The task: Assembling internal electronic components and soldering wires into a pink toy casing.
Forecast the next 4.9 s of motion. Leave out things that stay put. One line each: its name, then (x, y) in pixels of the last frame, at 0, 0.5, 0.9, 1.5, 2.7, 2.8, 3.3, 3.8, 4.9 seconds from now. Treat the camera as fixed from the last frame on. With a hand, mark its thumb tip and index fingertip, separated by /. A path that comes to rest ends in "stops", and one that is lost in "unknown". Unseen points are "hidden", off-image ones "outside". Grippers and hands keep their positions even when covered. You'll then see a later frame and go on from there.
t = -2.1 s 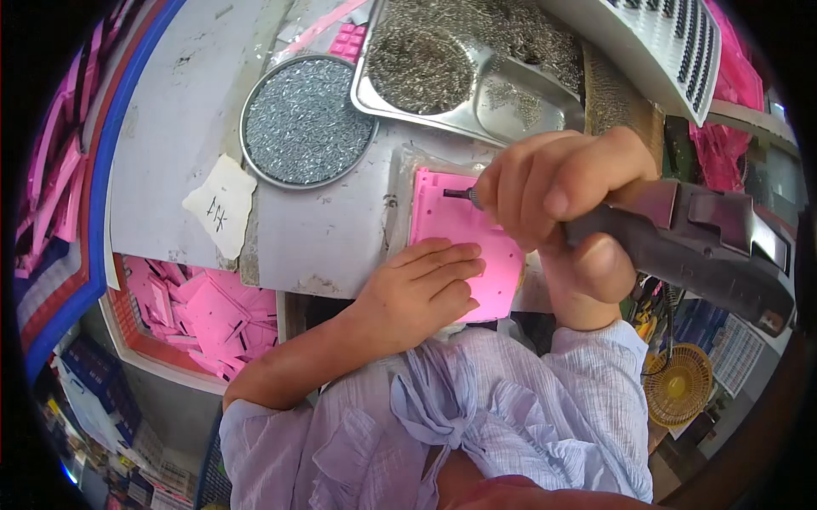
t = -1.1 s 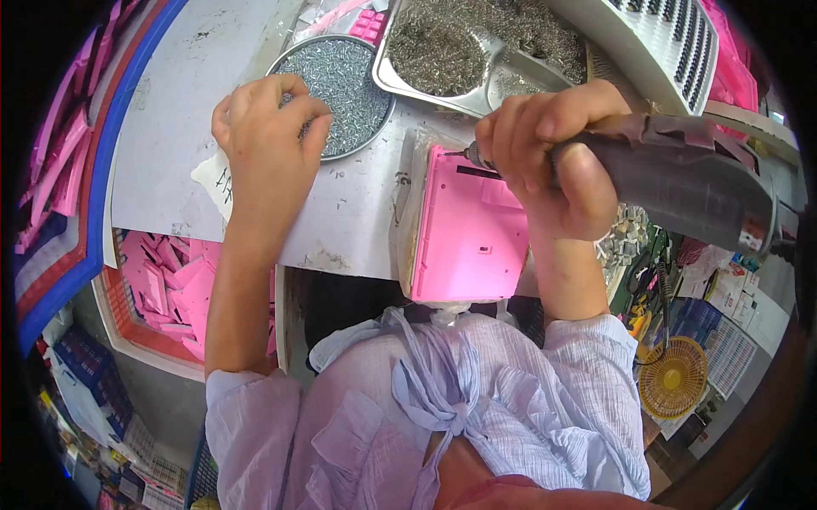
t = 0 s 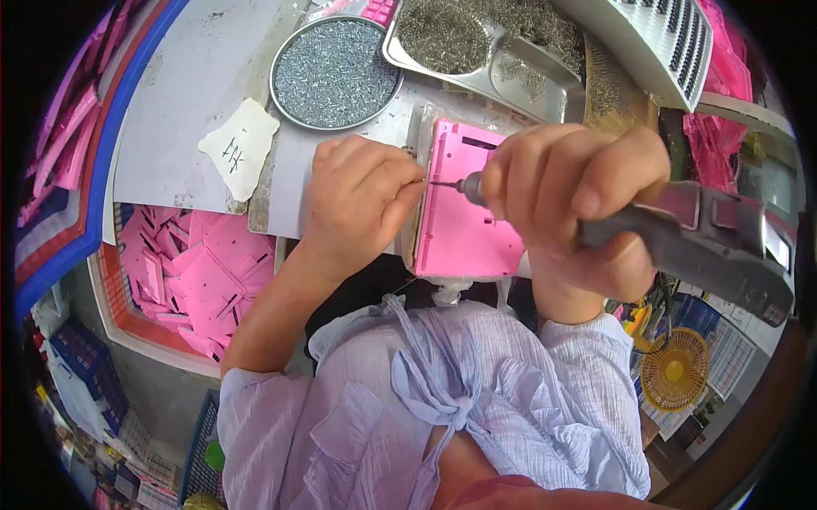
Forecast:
gray electric screwdriver: (664, 236) (655, 300) (599, 274) (626, 336) (680, 257) (666, 235) (644, 292) (730, 286) (722, 147)
closed pink toy casing: (470, 204) (470, 204) (470, 204) (470, 204) (475, 201) (473, 198) (484, 208) (253, 225) hidden
left hand: (418, 191)/(417, 175) (423, 238)/(426, 231) (386, 228)/(367, 233) (422, 251)/(418, 243) (476, 223)/(502, 205) (472, 224)/(500, 205) (492, 183)/(509, 151) (211, 236)/(186, 227) unknown
right hand: (629, 266)/(585, 184) (625, 336)/(581, 280) (438, 280)/(465, 251) (540, 371)/(526, 303) (629, 215)/(624, 200) (617, 215)/(609, 205) (597, 285)/(595, 267) (717, 291)/(714, 248) (660, 213)/(710, 204)

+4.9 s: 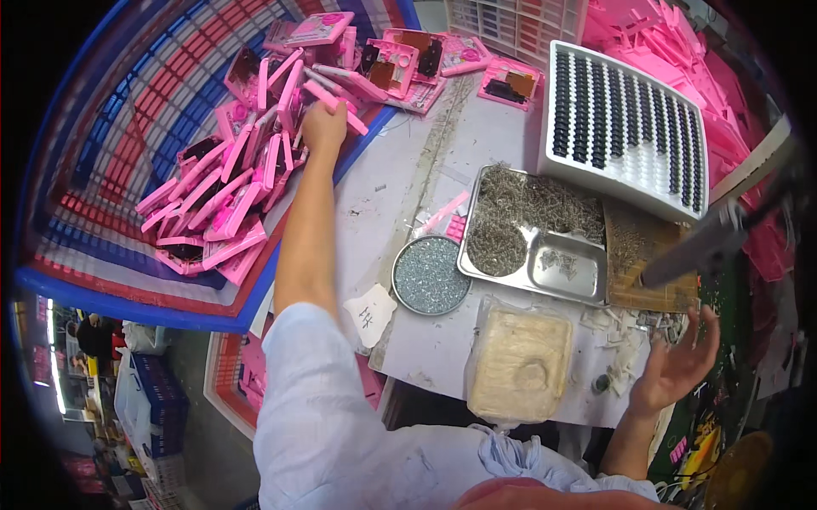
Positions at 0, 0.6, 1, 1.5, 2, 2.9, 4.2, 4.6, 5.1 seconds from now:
left hand: (338, 106)/(326, 118) (510, 442)/(521, 423) (485, 412)/(491, 404) (487, 413)/(491, 406) (489, 415)/(492, 407) (492, 412)/(494, 407) (492, 417)/(494, 409) (488, 366)/(486, 357) (531, 416)/(533, 410)
right hand: (649, 339)/(697, 307) (550, 348)/(534, 350) (548, 345)/(566, 354) (533, 350)/(539, 350) (533, 345)/(536, 347) (532, 341)/(537, 343) (533, 353)/(536, 348) (534, 374)/(532, 351) (540, 390)/(532, 376)

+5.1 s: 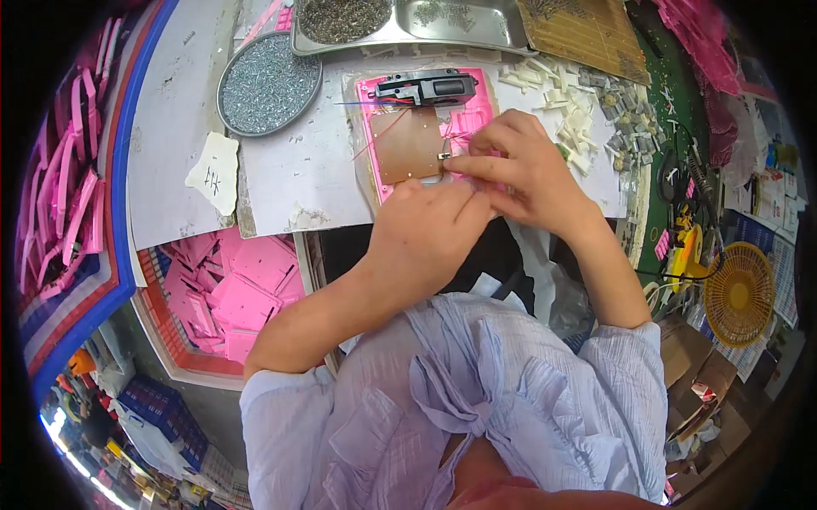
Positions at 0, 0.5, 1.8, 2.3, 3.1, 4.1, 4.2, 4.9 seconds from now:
open pink toy casing with circuit board and wires: (428, 143) (434, 145) (413, 151) (414, 155) (423, 148) (440, 140) stops
white plastic button piece: hidden hidden hidden hidden hidden (590, 123) (589, 123) (522, 213)
left hand: (480, 217)/(480, 207) (457, 228)/(462, 175) (391, 241)/(385, 227) (388, 251)/(381, 234) (395, 239)/(388, 221) (467, 34)/(458, 25) (473, 34)/(464, 24) (434, 200)/(437, 184)
right hand: (479, 178)/(461, 158) (504, 197)/(508, 187) (484, 177)/(487, 152) unknown

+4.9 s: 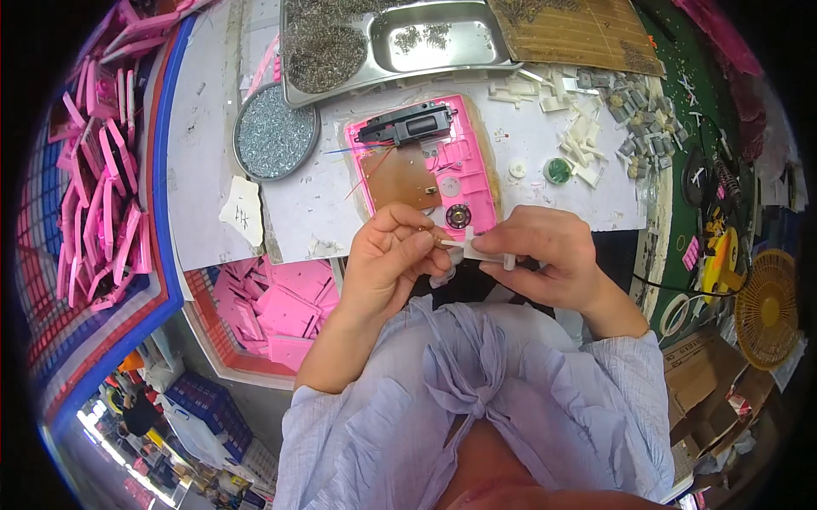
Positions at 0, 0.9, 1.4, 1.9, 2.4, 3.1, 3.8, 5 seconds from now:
open pink toy casing with circuit board and wires: (424, 172) (425, 170) (427, 173) (423, 174) (447, 172) (544, 190) stops
white plastic button piece: (488, 251) (559, 221) (479, 186) (458, 187) (469, 184) (469, 184) (469, 184) hidden
gray plastic button piece: hidden hidden hidden hidden (625, 153) (558, 165) (605, 178) (574, 186)
left hand: (419, 235)/(424, 218) (465, 185)/(456, 173) (418, 176)/(412, 175) (423, 175)/(417, 175) (414, 185)/(413, 171) (547, 169)/(534, 165) (606, 40)/(605, 34) (609, 37)/(605, 31)
right hand: (487, 269)/(477, 244) (562, 243)/(544, 202) (499, 199)/(490, 176) (481, 198)/(468, 180) (624, 151)/(617, 139) (560, 180)/(564, 141) (595, 197)/(604, 159) (573, 204)/(573, 170)

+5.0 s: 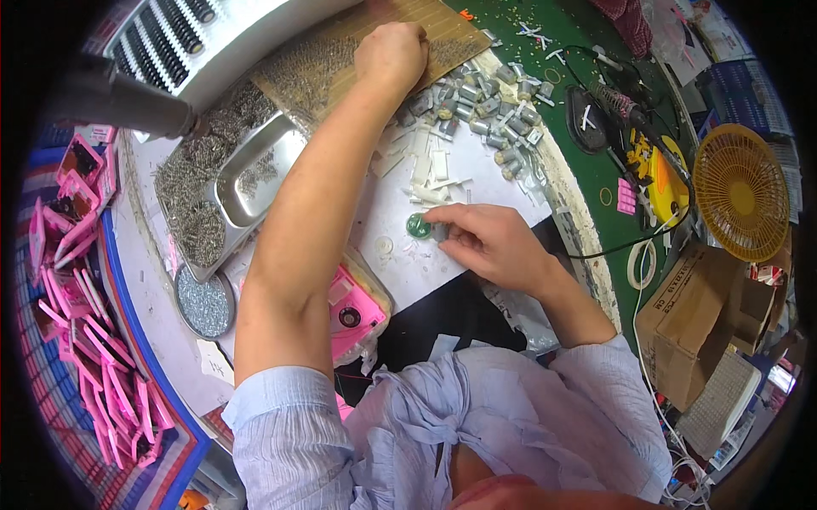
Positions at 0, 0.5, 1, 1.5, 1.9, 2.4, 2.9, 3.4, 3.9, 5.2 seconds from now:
gray plastic button piece: (439, 231) (453, 229) (448, 228) (450, 230) (465, 233) (488, 275) (477, 271) (480, 265) (479, 256) (360, 310)
left hand: (421, 44)/(418, 40) (422, 41)/(412, 41) (416, 43)/(409, 38) (419, 39)/(414, 35) (441, 61)/(439, 56) (494, 200)/(496, 194) (420, 55)/(411, 48) (420, 52)/(411, 46) (421, 42)/(406, 35) (360, 333)/(342, 315)
right hand: (447, 246)/(428, 218) (459, 245)/(443, 217) (456, 244)/(438, 217) (458, 246)/(443, 219) (470, 250)/(455, 219) (492, 291)/(479, 258) (481, 292)/(469, 255) (486, 283)/(471, 248) (484, 273)/(469, 238) (372, 328)/(345, 294)

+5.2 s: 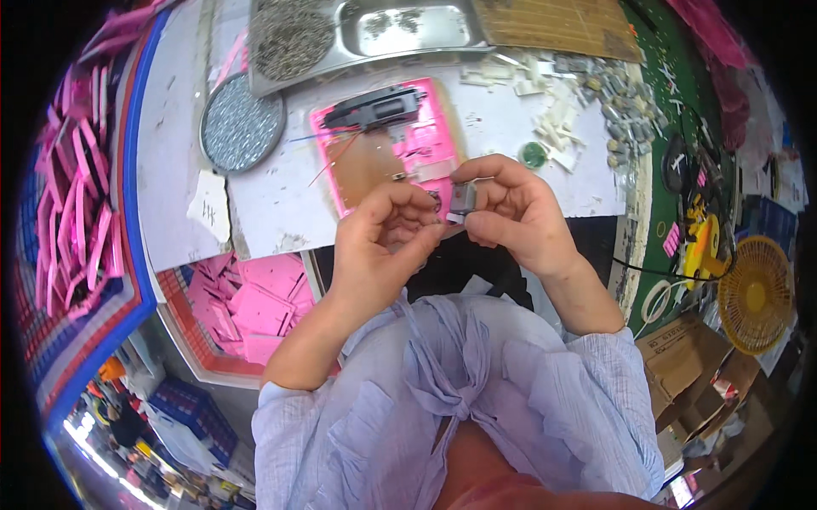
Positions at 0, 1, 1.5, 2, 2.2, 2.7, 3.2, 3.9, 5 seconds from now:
gray plastic button piece: (462, 199) (427, 232) (429, 228) (499, 183) (515, 168) (434, 144) (429, 137) hidden hidden
left hand: (427, 228)/(419, 200) (401, 232)/(395, 226) (404, 230)/(397, 225) (425, 170)/(419, 146) (436, 165)/(435, 151) (402, 199)/(396, 188) (367, 170)/(342, 146) (354, 179)/(353, 166) (332, 145)/(328, 143)
right hand: (467, 223)/(452, 175) (445, 246)/(427, 227) (443, 244)/(432, 225) (496, 197)/(501, 171) (510, 181)/(516, 155) (449, 150)/(441, 122) (445, 140)/(440, 124) (377, 148)/(361, 142) (378, 141)/(375, 127)

